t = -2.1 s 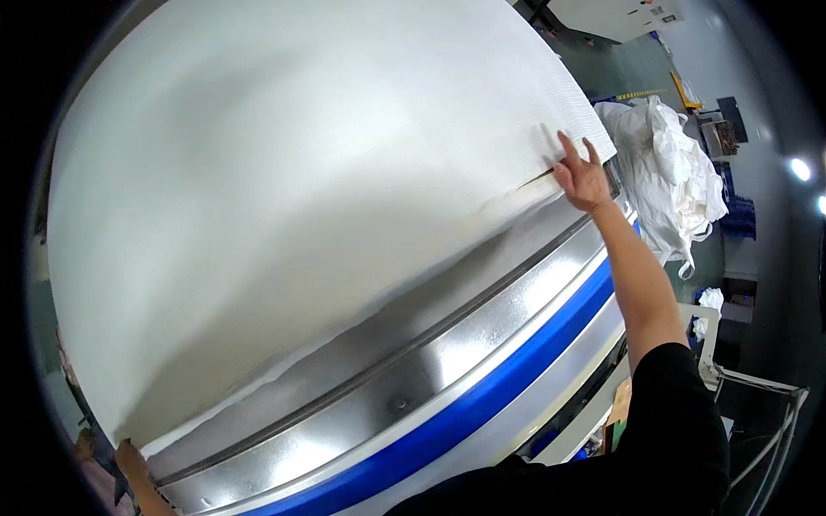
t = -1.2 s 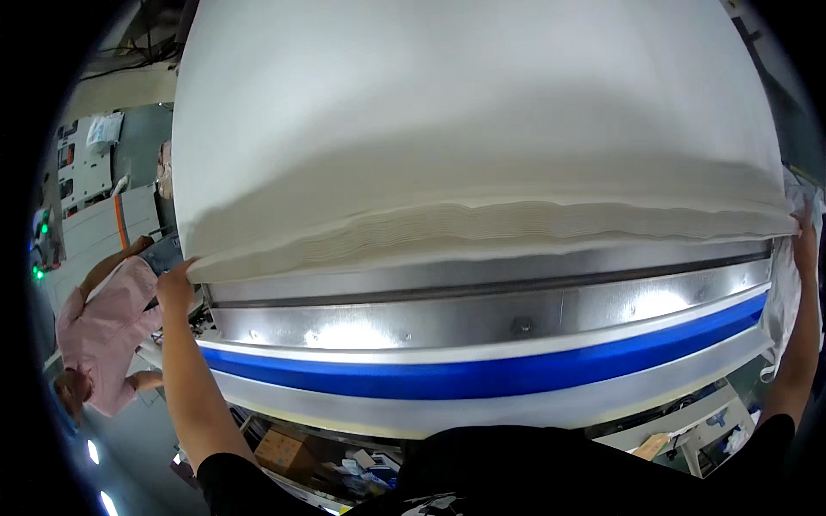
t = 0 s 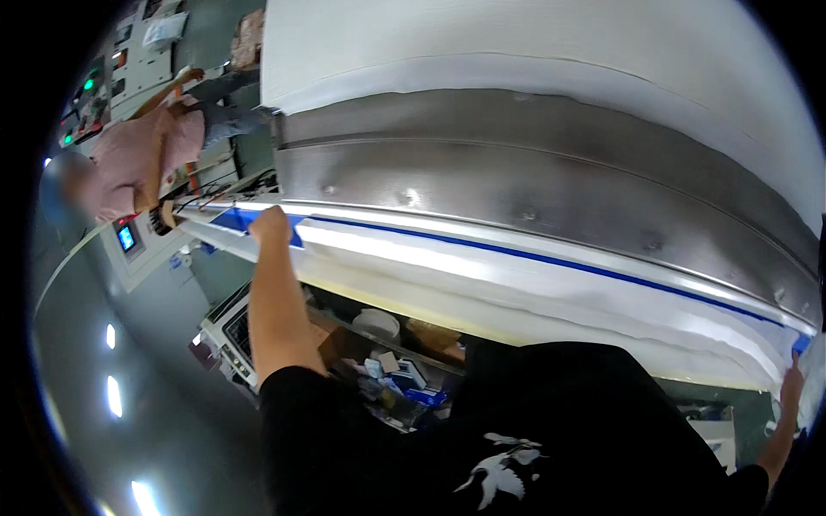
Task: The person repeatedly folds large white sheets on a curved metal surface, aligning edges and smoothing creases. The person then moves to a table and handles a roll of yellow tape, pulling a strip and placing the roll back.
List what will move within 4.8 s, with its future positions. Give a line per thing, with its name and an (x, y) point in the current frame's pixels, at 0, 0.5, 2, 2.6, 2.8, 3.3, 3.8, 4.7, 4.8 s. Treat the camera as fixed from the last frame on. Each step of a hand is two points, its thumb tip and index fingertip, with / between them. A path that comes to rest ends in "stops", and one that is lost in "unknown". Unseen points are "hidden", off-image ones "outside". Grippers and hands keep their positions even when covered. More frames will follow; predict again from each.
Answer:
white pleated sheet bundle: (542, 290) (578, 289) (314, 250) (314, 250) (314, 250) (314, 250) hidden hidden hidden
white pleated sheet bundle: hidden hidden hidden hidden (389, 63) (487, 80) (600, 111) (657, 138) (672, 124)
left hand: (279, 220)/(275, 218) (657, 284)/(671, 274) (378, 127)/(362, 113) (376, 130)/(359, 114) (314, 111)/(288, 97) (310, 132)/(305, 114) (287, 122)/(290, 113) (259, 132)/(262, 125) (266, 121)/(275, 113)
right hand: (791, 368)/(796, 346) (764, 374)/(769, 337) (364, 87)/(346, 62) (303, 71)/(291, 54) (305, 68)/(292, 53) (340, 100)/(328, 75) (792, 185)/(804, 161) unknown

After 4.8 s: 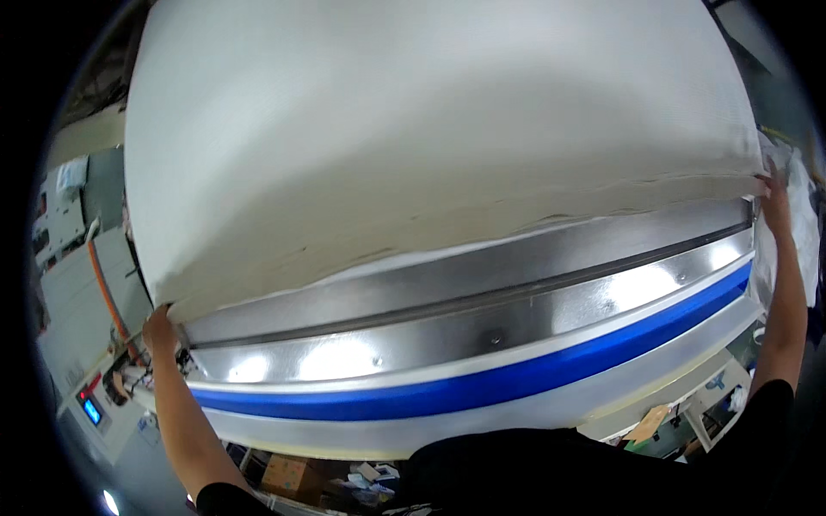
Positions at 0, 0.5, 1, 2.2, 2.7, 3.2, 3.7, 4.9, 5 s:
white pleated sheet bundle: (471, 222) (475, 383) (472, 401) (536, 396) (509, 393) (449, 416) stops
left hand: (163, 318)/(167, 308) (170, 399)/(174, 384) (232, 428)/(234, 425) (598, 358)/(609, 347) (646, 338)/(633, 338) (458, 323)/(462, 300) (245, 316)/(230, 307) (184, 310)/(161, 301) (187, 308)/(164, 297)
right hand: (764, 189)/(765, 156) (785, 244)/(786, 215) (744, 294)/(737, 271) (724, 315)/(715, 283) (687, 361)/(669, 319) (660, 332)/(655, 292) (469, 320)/(439, 284) (169, 271)/(153, 262) (169, 270)/(153, 263)

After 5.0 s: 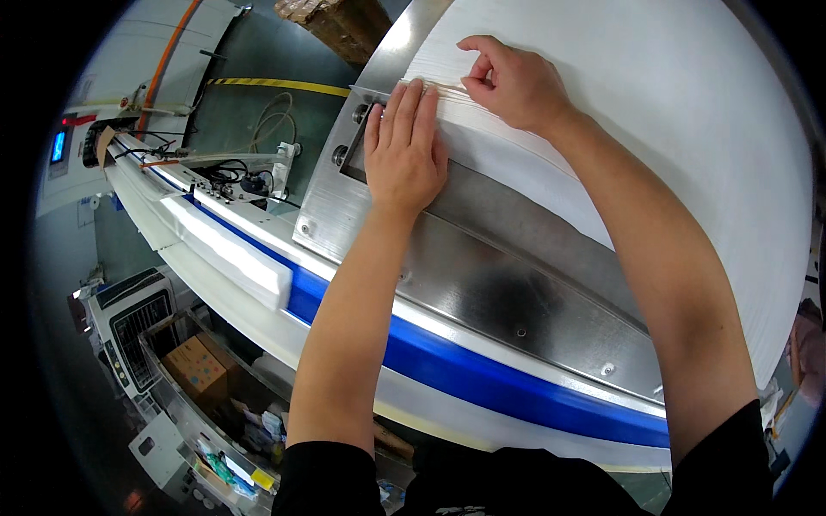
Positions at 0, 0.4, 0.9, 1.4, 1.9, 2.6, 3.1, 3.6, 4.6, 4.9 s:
white pleated sheet bundle: (549, 157) (555, 158) (581, 210) (628, 266) (658, 313) (712, 331) (627, 417) (575, 427) (604, 430) (592, 420)
left hand: (431, 131)/(433, 89) (435, 126)/(439, 91) (417, 151)/(428, 132) (360, 133)/(383, 107) (291, 96)/(287, 94) (301, 85)/(314, 77) (251, 264)/(264, 256) (277, 311)/(274, 302) (654, 436)/(651, 428) (637, 359)/(634, 348)
right hand: (471, 79)/(466, 50) (474, 75)/(470, 49) (480, 124)/(474, 81) (725, 331)/(741, 317) (750, 374)/(754, 365) (764, 399)/(779, 383) (725, 456)/(738, 433) (700, 452)/(705, 438) (663, 464)/(668, 430) (664, 441)/(679, 415)

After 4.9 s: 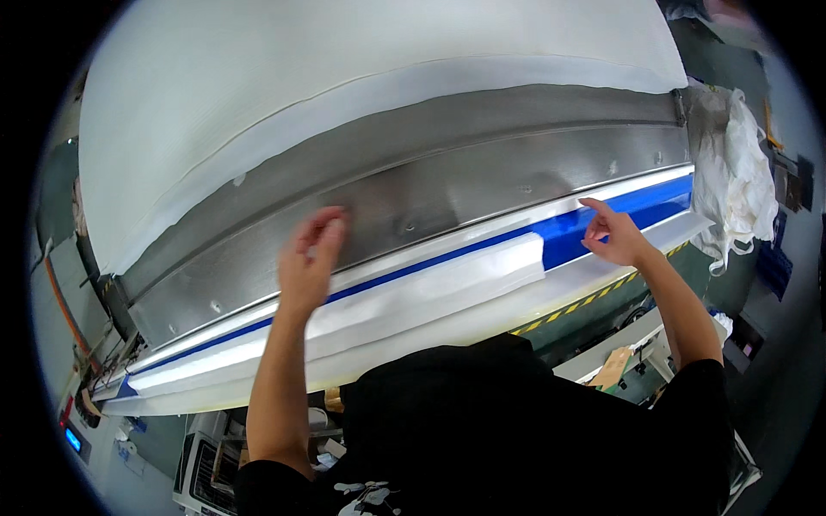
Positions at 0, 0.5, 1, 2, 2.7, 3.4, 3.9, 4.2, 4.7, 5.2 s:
white pleated sheet bundle: hidden hidden hidden (178, 183) (254, 168) (433, 128) (391, 131) (369, 134) (416, 307) (385, 320)
left hand: (335, 229)/(339, 216) (179, 261)/(164, 255) (181, 251)/(164, 246) (134, 253)/(118, 244) (136, 283)/(127, 258) (119, 279)/(116, 270) (110, 289)/(114, 276) (91, 321)/(94, 306) (176, 398)/(179, 395) (187, 381)/(185, 379)
right hand: (588, 246)/(580, 202) (439, 209)/(417, 170) (124, 225)/(115, 209) (118, 216)/(104, 202) (203, 180)/(185, 150) (660, 79)/(661, 61) (691, 103)/(692, 70) (729, 120)/(730, 88) (706, 209)/(696, 178) (696, 211)/(687, 193)

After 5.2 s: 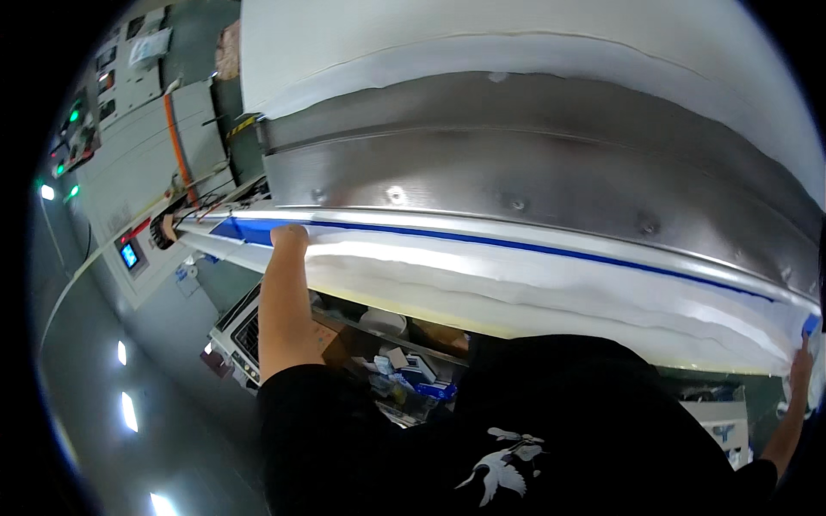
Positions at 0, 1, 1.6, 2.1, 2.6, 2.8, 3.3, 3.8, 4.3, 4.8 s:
white pleated sheet bundle: (542, 284) (575, 291) (432, 258) (432, 258) (432, 258) (432, 258) (432, 258) hidden hidden hidden
white pleated sheet bundle: hidden hidden hidden hidden hidden (377, 50) (377, 45) (481, 65) (605, 85) (667, 138)
left hand: (294, 248)/(293, 245) (696, 311)/(683, 305) (381, 129)/(369, 113) (381, 116)/(362, 100) (386, 116)/(364, 98) (362, 114)/(336, 98) (291, 103)/(270, 86) (292, 132)/(285, 112) (268, 120)/(275, 106) (248, 138)/(246, 128)
right hand: (802, 346)/(805, 324) (735, 365)/(739, 308) (724, 272)/(729, 236) (342, 73)/(326, 54) (281, 70)/(269, 55) (284, 64)/(267, 50) (284, 61)/(266, 48) (347, 89)/(330, 57) unknown

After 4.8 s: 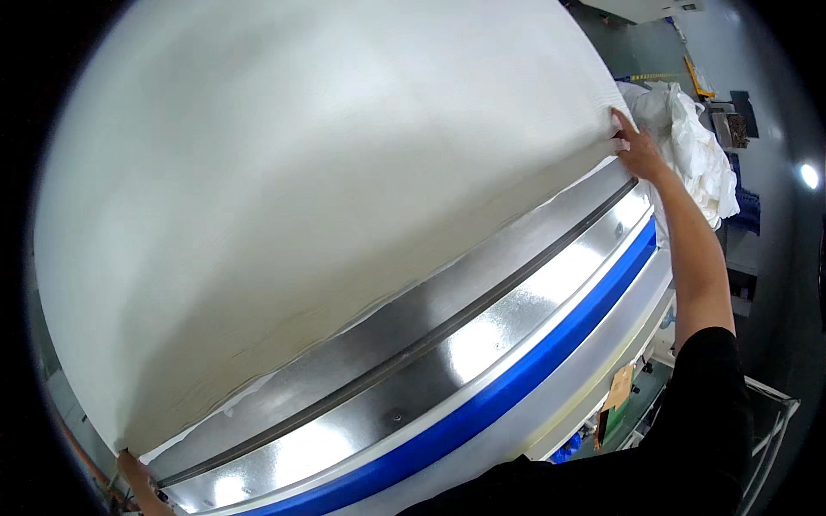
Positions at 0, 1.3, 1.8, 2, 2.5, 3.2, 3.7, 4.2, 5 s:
white pleated sheet bundle: (387, 281) (413, 464) (405, 430) (425, 428) (467, 448) (398, 481) stops
left hand: (129, 455)/(122, 447) outside outside (194, 502)/(187, 494) (537, 388)/(542, 372) (373, 401)/(372, 381) (181, 443)/(165, 438) (187, 441)/(169, 435) (141, 441)/(120, 434)
right hand: (621, 147)/(612, 109) (671, 252)/(656, 231) (666, 249)/(654, 233) (650, 258)/(638, 240) (641, 306)/(618, 280) (590, 322)/(574, 281) (336, 396)/(297, 375) (116, 425)/(101, 411) (112, 417)/(98, 405)

